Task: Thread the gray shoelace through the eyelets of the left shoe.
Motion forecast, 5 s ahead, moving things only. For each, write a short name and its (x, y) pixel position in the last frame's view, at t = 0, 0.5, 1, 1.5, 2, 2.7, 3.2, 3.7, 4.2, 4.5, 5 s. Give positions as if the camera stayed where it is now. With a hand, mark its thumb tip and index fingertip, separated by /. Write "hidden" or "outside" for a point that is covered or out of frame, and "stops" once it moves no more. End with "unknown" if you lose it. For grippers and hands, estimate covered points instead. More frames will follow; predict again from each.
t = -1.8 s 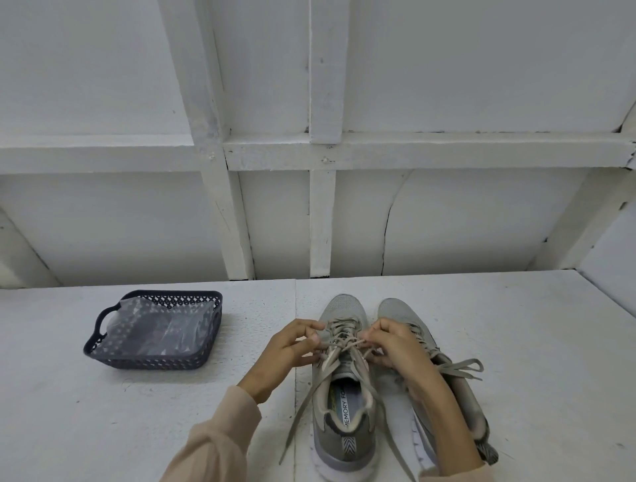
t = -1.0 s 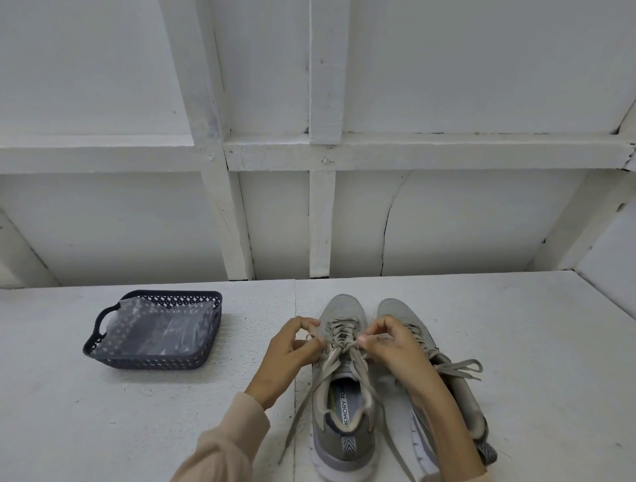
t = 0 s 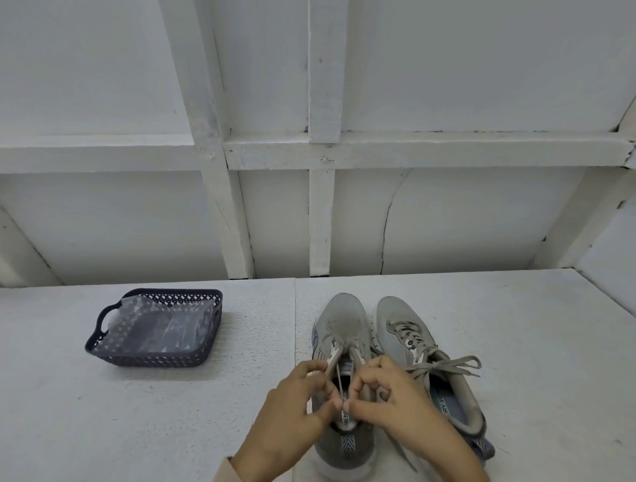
gray shoelace: (344, 359) (345, 361) (344, 347) (345, 350) (345, 351) (344, 333) (345, 298) (342, 298) (342, 305) (341, 308) (349, 317)
left hand: (344, 404)/(346, 403) (344, 402)/(334, 404) (360, 387)/(352, 385) (353, 367)/(345, 382) (341, 376)/(339, 383) (319, 314)/(328, 330) (357, 285)/(360, 251) (341, 244)/(351, 247) (341, 245)/(348, 248) (344, 254)/(350, 256) (355, 275)/(363, 277)
right hand: (341, 413)/(349, 406) (353, 394)/(370, 400) (335, 347)/(351, 369) (351, 377)/(358, 384) (351, 380)/(360, 390) (363, 321)/(358, 329) (349, 238)/(358, 263) (360, 250)/(341, 225) (360, 276)/(363, 267) (345, 302)/(349, 297) (348, 253)/(332, 265)

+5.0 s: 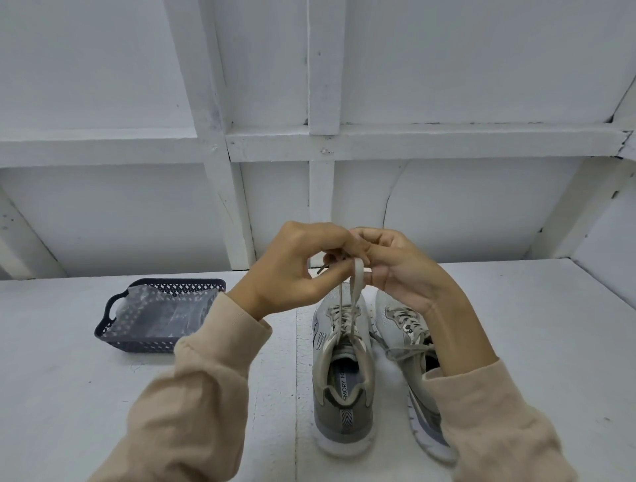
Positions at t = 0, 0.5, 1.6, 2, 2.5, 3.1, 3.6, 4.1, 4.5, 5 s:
gray shoelace: (348, 296) (348, 284) (345, 327) (345, 330) (345, 335) (344, 320) (341, 320) (343, 321) (347, 325) (348, 326)
left hand: (354, 256)/(360, 258) (321, 243)/(326, 242) (339, 329)/(336, 329) (334, 330)/(332, 331) (309, 347)/(303, 351) (328, 287)/(340, 302) (339, 306)/(346, 293) (342, 315)/(329, 308) (335, 327)/(339, 326) (351, 327)/(346, 312)
right hand: (346, 237)/(332, 248) (392, 250)/(390, 257) (354, 335)/(356, 333) (364, 335)/(361, 335) (391, 345)/(392, 345) (364, 289)/(354, 301) (346, 311)/(341, 297) (344, 324)/(345, 302) (348, 318)/(348, 311) (350, 315)/(347, 320)

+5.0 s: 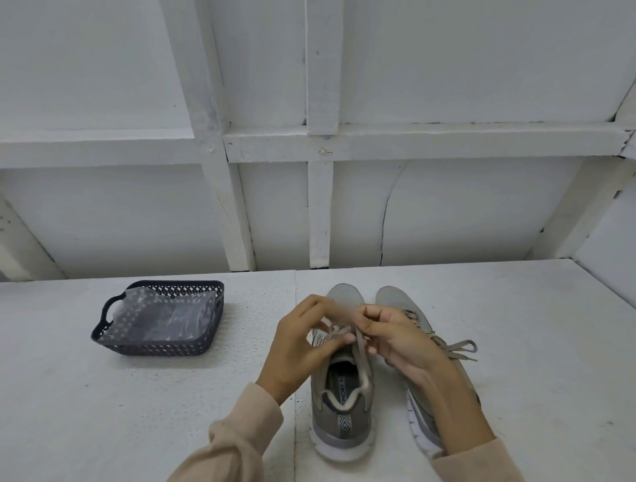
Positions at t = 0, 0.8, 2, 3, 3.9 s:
gray sneaker: (342, 371) (342, 371) (343, 371) (345, 379) (366, 478)
gray sneaker: (423, 371) (423, 371) (423, 371) (424, 378) (443, 457)
gray shoelace: (347, 329) (342, 335) (343, 334) (344, 339) (358, 415)
left hand: (350, 331)/(345, 315) (313, 344)/(308, 334) (352, 374)/(331, 333) (378, 398)/(347, 333) outside/(364, 410)
right hand: (349, 318)/(346, 323) (368, 325)/(365, 314) (439, 356)/(456, 313) (406, 414)/(423, 351) outside/(439, 424)

